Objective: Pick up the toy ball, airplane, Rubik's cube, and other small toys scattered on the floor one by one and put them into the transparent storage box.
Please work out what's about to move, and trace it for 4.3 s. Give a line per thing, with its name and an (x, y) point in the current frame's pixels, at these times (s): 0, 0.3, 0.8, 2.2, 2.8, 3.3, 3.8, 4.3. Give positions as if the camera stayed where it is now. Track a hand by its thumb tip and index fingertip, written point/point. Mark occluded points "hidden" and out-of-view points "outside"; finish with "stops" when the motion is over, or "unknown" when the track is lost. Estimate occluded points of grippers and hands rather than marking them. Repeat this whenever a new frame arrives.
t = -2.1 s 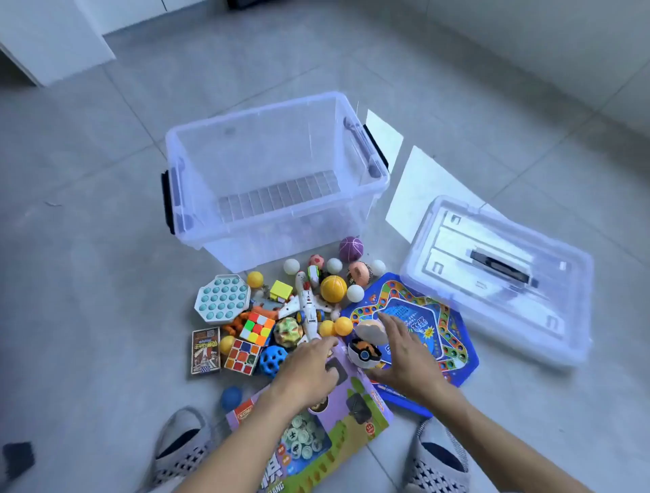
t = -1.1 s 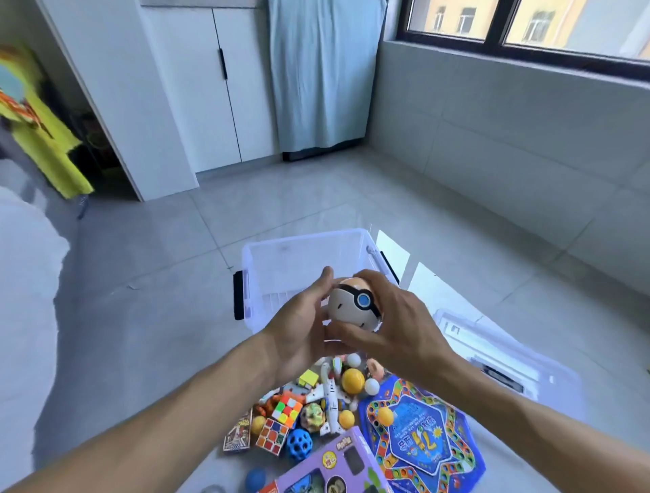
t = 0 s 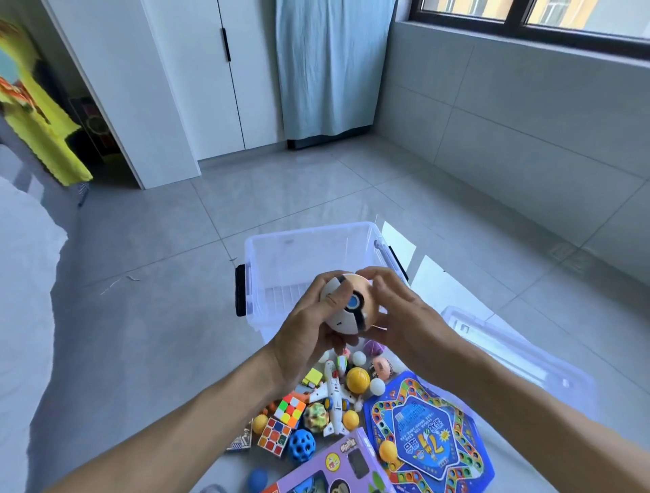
white and peach Poke Ball toy: (348, 303) (362, 296) (345, 267) (345, 310) (326, 282) stops
yellow and white toy airplane: (332, 396) (332, 396) (332, 396) (332, 396) (332, 396) (331, 385) (341, 387) (324, 274)
orange ping-pong ball: (388, 450) (388, 450) (388, 450) (388, 450) (388, 450) (369, 443) (383, 338) hidden
left hand: (356, 283)/(366, 284) (394, 292)/(373, 258) (365, 238)/(350, 259) (335, 264)/(354, 289) (306, 375)/(297, 372) (330, 417)/(339, 393) (334, 397)/(337, 392) (324, 283)/(315, 283)
right hand: (372, 276)/(353, 285) (380, 277)/(356, 288) (367, 252)/(350, 267) (333, 304)/(335, 289) (360, 300)/(363, 296) (358, 428)/(358, 427) (360, 324)/(367, 314) (399, 361)/(400, 351)

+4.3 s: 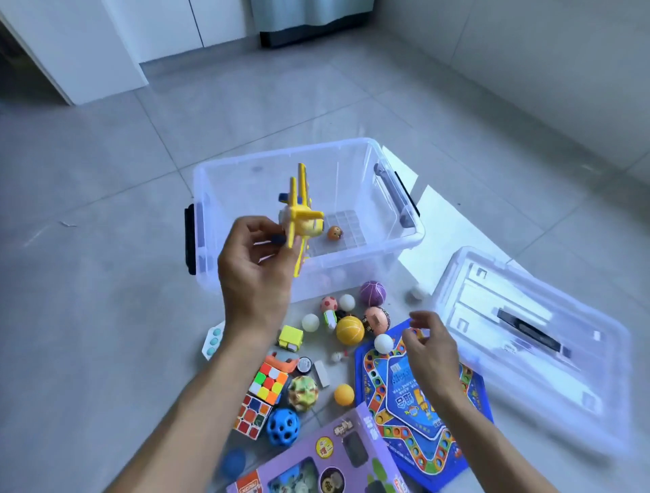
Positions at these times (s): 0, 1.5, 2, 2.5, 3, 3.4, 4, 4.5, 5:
yellow and white toy airplane: (300, 218) (277, 244) stops
white ping-pong ball: (419, 291) (419, 291) (419, 291) (419, 291) (419, 291) (419, 291) (382, 296) (357, 300) (377, 236)
green and white toy: (330, 319) (326, 303) (345, 277) stops
yellow mini basketball: (349, 330) (349, 330) (353, 333) (357, 336) (322, 227) (309, 221) hidden hidden hidden
peach printed ball: (377, 320) (377, 320) (377, 320) (376, 317) (366, 213) (354, 196) (312, 253) stops
purple mini basketball: (372, 294) (372, 294) (372, 294) (372, 294) (372, 294) (372, 294) (372, 294) (354, 301) (318, 247)
left hand: (298, 233)/(282, 235) (331, 298)/(329, 291) (349, 280)/(357, 260) (358, 339)/(358, 314) (345, 231)/(321, 203) (329, 263)/(311, 235) (343, 293)/(347, 281) (335, 327)/(338, 307) (342, 257)/(312, 232)
right hand: (408, 329)/(409, 314) (379, 255)/(387, 231) (369, 330)/(372, 291) (373, 326)/(376, 306) (355, 228)/(372, 196) (429, 258)/(441, 240) (397, 285)/(396, 271) (348, 301)/(360, 296) (350, 233)/(368, 233)

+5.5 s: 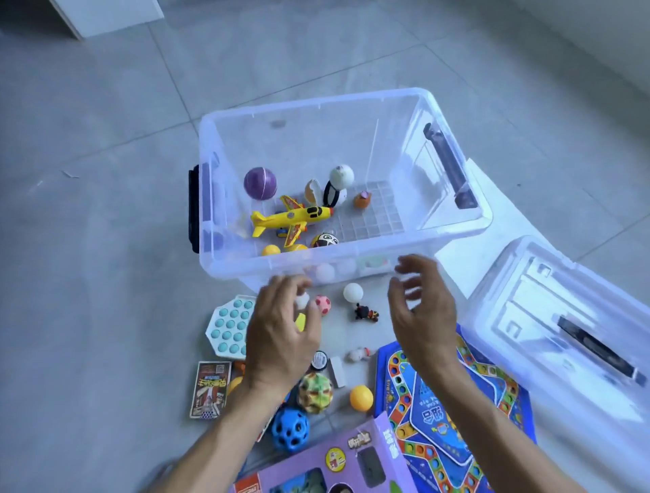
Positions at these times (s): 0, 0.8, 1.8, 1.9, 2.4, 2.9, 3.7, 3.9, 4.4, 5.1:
orange ping-pong ball: (361, 397) (361, 397) (361, 397) (361, 397) (361, 397) (361, 397) (354, 379) (348, 319) hidden hidden
white ping-pong ball: (352, 293) (380, 308) (363, 188) stops
small pink soccer ball: (321, 305) (338, 302) hidden hidden hidden hidden hidden hidden hidden hidden
small black and red figure: (366, 313) (370, 335) hidden hidden hidden hidden hidden hidden hidden hidden
small yellow cube toy: (301, 321) (301, 321) (301, 321) (301, 321) (320, 325) (258, 196) (256, 248) stops
small white and pink figure: (359, 355) (359, 355) (359, 355) (359, 355) (363, 331) (360, 199) hidden hidden hidden hidden
teal and white pop-it toy: (232, 326) (232, 326) (232, 326) (232, 326) (232, 326) (232, 326) (240, 325) (225, 344) (259, 184) (262, 211)
left hand: (312, 304)/(312, 287) (345, 317)/(342, 292) (313, 294)/(319, 281) (332, 311)/(338, 289) (330, 332)/(325, 309) (273, 202)/(246, 174) (221, 336)/(214, 328) (206, 365)/(205, 349) (209, 212)/(211, 207) (284, 402)/(265, 348)
right hand: (390, 284)/(395, 266) (372, 317)/(366, 301) (375, 318)/(369, 302) (373, 349)/(363, 327) (363, 328)/(362, 318) (388, 243)/(381, 209) (348, 396)/(337, 372) (334, 337)/(336, 308) (378, 301)/(382, 269) (324, 416)/(300, 382)

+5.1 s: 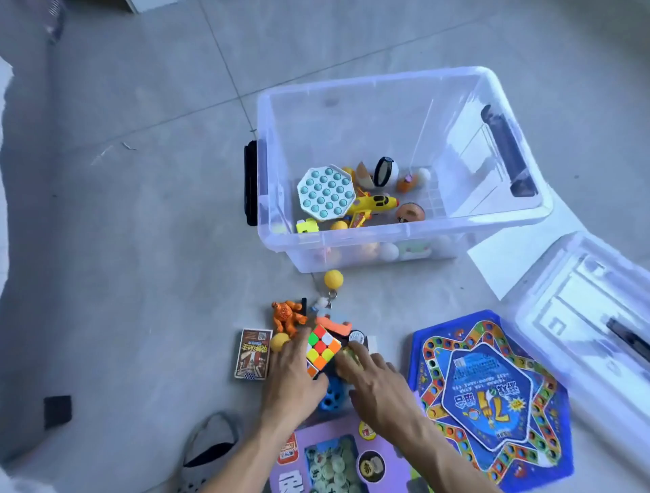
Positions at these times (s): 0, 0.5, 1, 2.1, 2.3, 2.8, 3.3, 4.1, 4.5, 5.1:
bright stickerless Rubik's cube: (321, 349) (327, 349) (410, 243) (432, 194) stops
black-edged Rubik's cube: (305, 375) (312, 372) (353, 263) (313, 229) stops
green and yellow dimpled ball: (348, 361) (446, 242) (430, 168) stops
blue ball with holes: (331, 394) (331, 394) (331, 394) (323, 382) (318, 367) (322, 162) (342, 226) stops
black round-faced toy: (356, 337) (356, 337) (356, 337) (341, 339) (360, 335) (406, 191) (369, 189) (369, 189) (369, 189) hidden
orange tiger figure: (287, 315) (287, 315) (287, 315) (287, 315) (287, 315) (287, 315) (286, 317) (319, 336) (321, 175) (336, 208)
grey and orange flat toy: (333, 324) (333, 324) (333, 324) (333, 324) (333, 324) (333, 324) (333, 324) (380, 320) (418, 221) (362, 191)
left hand: (322, 370)/(307, 319) (335, 373)/(321, 318) (396, 275)/(389, 212) (337, 386)/(326, 355) (330, 355)/(320, 348) (300, 108)/(317, 124) (284, 329)/(285, 311) (334, 321)/(328, 317) (271, 166)/(301, 198) (318, 379)/(316, 370)
right hand: (359, 388)/(337, 354) (429, 250)/(463, 212) (396, 261)/(437, 209) (362, 354)/(351, 335) (374, 348)/(364, 341) (421, 205)/(411, 195) (363, 316)/(352, 305) (389, 329)/(374, 311) (431, 216)/(406, 221) (380, 357)/(377, 354)

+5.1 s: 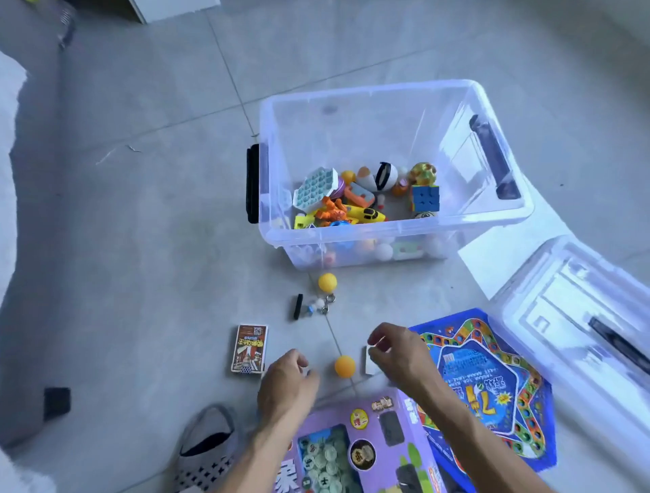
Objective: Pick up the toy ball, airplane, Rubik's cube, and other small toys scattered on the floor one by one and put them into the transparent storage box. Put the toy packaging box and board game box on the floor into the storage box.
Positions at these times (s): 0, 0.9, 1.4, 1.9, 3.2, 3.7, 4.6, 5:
orange ping-pong ball: (344, 366) (324, 192) (296, 180) stops
yellow-orange ping-pong ball: (327, 283) (327, 283) (327, 283) (327, 283) (327, 283) (340, 316) (297, 198) (297, 198)
small white rectangular block: (371, 360) (396, 185) hidden hidden hidden hidden hidden hidden
small figure keychain: (320, 304) (320, 304) (320, 304) (318, 307) (370, 203) stops
small printed card box: (249, 349) (249, 349) (249, 349) (249, 349) (260, 336) (264, 340) (324, 211) (324, 211)
small plain blue ball: (267, 412) (267, 412) (267, 412) (267, 412) (267, 412) (267, 412) (273, 403) (276, 399)
left hand: (313, 372)/(311, 363) (340, 200)/(318, 159) (297, 317)/(301, 288) (315, 308)/(310, 303) (270, 335)/(262, 314) (276, 341)/(255, 314) (294, 360)/(283, 352) (276, 408)/(273, 399)
right hand: (373, 351)/(370, 348) (397, 196)/(407, 184) (380, 309)/(361, 288) (338, 313)/(333, 302) (338, 295)/(329, 276) (341, 320)/(335, 306) (361, 389)/(365, 372) (361, 398)/(364, 387)

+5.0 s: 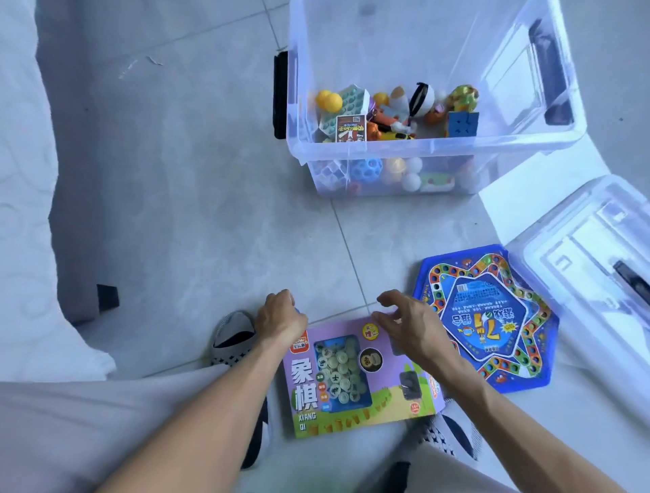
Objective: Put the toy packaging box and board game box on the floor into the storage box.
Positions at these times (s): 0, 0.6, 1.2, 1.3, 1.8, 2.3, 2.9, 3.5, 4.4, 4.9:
small plain blue ball: (296, 311) (355, 69) (385, 87) (385, 87) (385, 87) (385, 87) (385, 87) (385, 87) hidden hidden
purple Chinese chess box: (361, 374) (361, 374) (359, 369) (358, 371) (373, 273) (372, 244) (373, 238) (410, 202) (407, 107) (407, 107)
left hand: (296, 317)/(293, 310) (374, 55)/(336, 43) (303, 352)/(289, 345) (305, 351)/(291, 343) (327, 264)/(320, 250) (335, 248)/(353, 214) (339, 237)/(356, 204) (321, 213)/(302, 200) (411, 131)/(428, 110) (428, 296)/(416, 276)
right hand: (374, 311)/(378, 303) (425, 293)/(419, 300) (415, 365)/(425, 355) (409, 366)/(421, 355) (404, 274)/(409, 248) (394, 258)/(405, 233) (401, 245)/(402, 211) (555, 162)/(553, 137) (517, 116)/(528, 82) (532, 343)/(539, 337)

